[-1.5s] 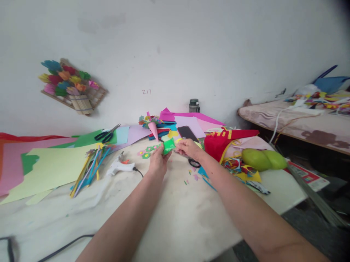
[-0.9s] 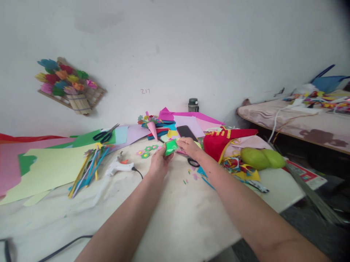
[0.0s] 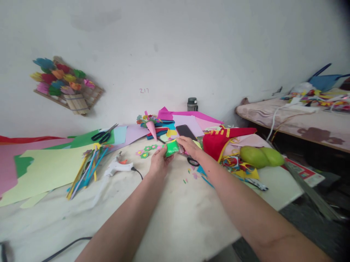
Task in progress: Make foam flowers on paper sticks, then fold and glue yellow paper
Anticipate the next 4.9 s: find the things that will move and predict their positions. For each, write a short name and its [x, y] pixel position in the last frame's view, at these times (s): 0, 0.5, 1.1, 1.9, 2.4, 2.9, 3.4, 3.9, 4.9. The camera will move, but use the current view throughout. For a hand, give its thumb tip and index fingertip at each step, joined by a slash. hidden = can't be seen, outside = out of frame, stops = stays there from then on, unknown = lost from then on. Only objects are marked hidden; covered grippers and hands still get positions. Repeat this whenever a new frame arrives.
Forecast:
green foam clay packet: [172, 147] [170, 146] [167, 145] [170, 144] [189, 134] [196, 143] stops
left hand: [166, 146]/[167, 147] [164, 146]/[164, 146] [161, 145]/[162, 146] [165, 145]/[164, 145] [168, 144]/[170, 146] [180, 151]/[181, 155] [172, 154]/[169, 161] [126, 158]/[127, 171] [103, 164]/[103, 176]
right hand: [176, 139]/[177, 145] [176, 140]/[179, 147] [174, 142]/[178, 150] [177, 140]/[181, 146] [196, 129]/[199, 134] [204, 136]/[206, 134] [152, 139]/[155, 142] [128, 153]/[131, 158] [111, 160]/[113, 161]

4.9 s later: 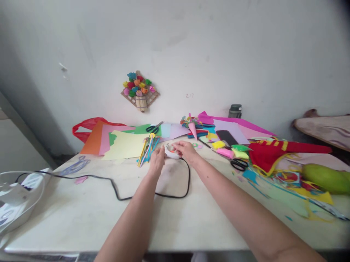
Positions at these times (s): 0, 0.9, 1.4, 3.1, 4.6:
pale yellow paper sheet: [127, 145] [127, 145] [127, 145] [117, 137] [183, 133]
left hand: [165, 146]/[164, 155] [176, 152]/[180, 152] [128, 149]/[127, 151] [116, 138]/[114, 138] [148, 152]/[147, 149]
right hand: [172, 144]/[172, 146] [180, 145]/[178, 150] [155, 180]/[153, 181] [145, 143]/[142, 152] [193, 128]/[193, 125]

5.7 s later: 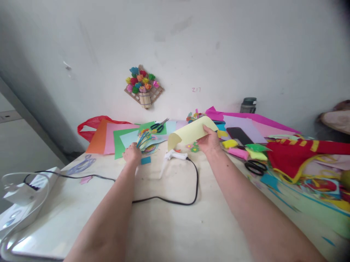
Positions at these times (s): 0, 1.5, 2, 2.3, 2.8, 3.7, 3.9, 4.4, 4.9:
pale yellow paper sheet: [191, 132] [193, 130] [196, 134] [195, 136] [194, 134] [169, 122] [175, 124] [174, 125] [167, 115]
white hot glue gun: [175, 155] [175, 155] [176, 154] [159, 155] [170, 161] [170, 161] [170, 161] [170, 161] [168, 158]
left hand: [139, 149]/[138, 144] [167, 154]/[160, 150] [171, 156]/[168, 150] [158, 158]/[155, 148] [161, 142]/[158, 143] [162, 123]/[162, 115] [165, 125]/[165, 117] [164, 126]/[164, 120] [152, 116]/[155, 110]
right hand: [203, 125]/[203, 122] [205, 125]/[204, 122] [208, 131]/[207, 129] [206, 133]/[205, 130] [206, 130]/[203, 127] [190, 153]/[187, 148] [185, 155]/[182, 150] [193, 144]/[192, 140] [163, 163]/[165, 158]

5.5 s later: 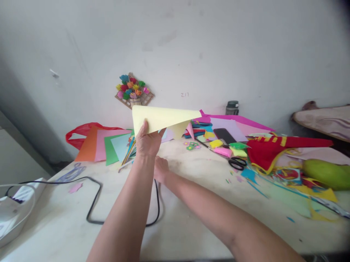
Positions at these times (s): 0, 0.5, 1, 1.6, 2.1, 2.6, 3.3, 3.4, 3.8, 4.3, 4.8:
pale yellow paper sheet: [161, 118] [164, 123] [165, 136] [172, 150] [185, 151] [187, 162] [184, 152] [184, 152] [183, 150] stops
left hand: [146, 120]/[148, 115] [150, 125]/[152, 120] [155, 139]/[156, 134] [159, 152]/[157, 147] [171, 168]/[169, 155] [167, 170]/[160, 173] [187, 163]/[178, 154] [187, 162]/[178, 154] [190, 167]/[184, 154] [186, 166]/[187, 167] [187, 165]/[185, 166]

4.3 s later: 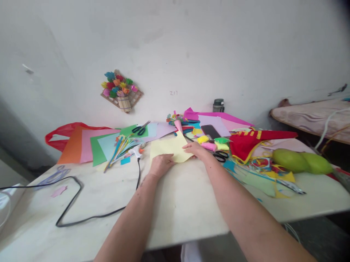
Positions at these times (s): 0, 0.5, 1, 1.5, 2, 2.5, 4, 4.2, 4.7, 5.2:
left hand: [174, 162]/[175, 163] [175, 161]/[173, 162] [170, 163]/[170, 164] [171, 163]/[170, 164] [170, 163]/[170, 163] [170, 162]/[169, 164] [173, 161]/[171, 151] [174, 161]/[172, 151] [176, 161]/[175, 152] [178, 160]/[177, 152]
right hand: [184, 151]/[182, 149] [181, 161]/[179, 159] [181, 163]/[180, 161] [177, 162]/[179, 161] [177, 163]/[180, 162] [177, 164]/[180, 162] [179, 163]/[182, 160] [179, 163]/[183, 161] [181, 162]/[185, 159] [180, 162]/[184, 149]

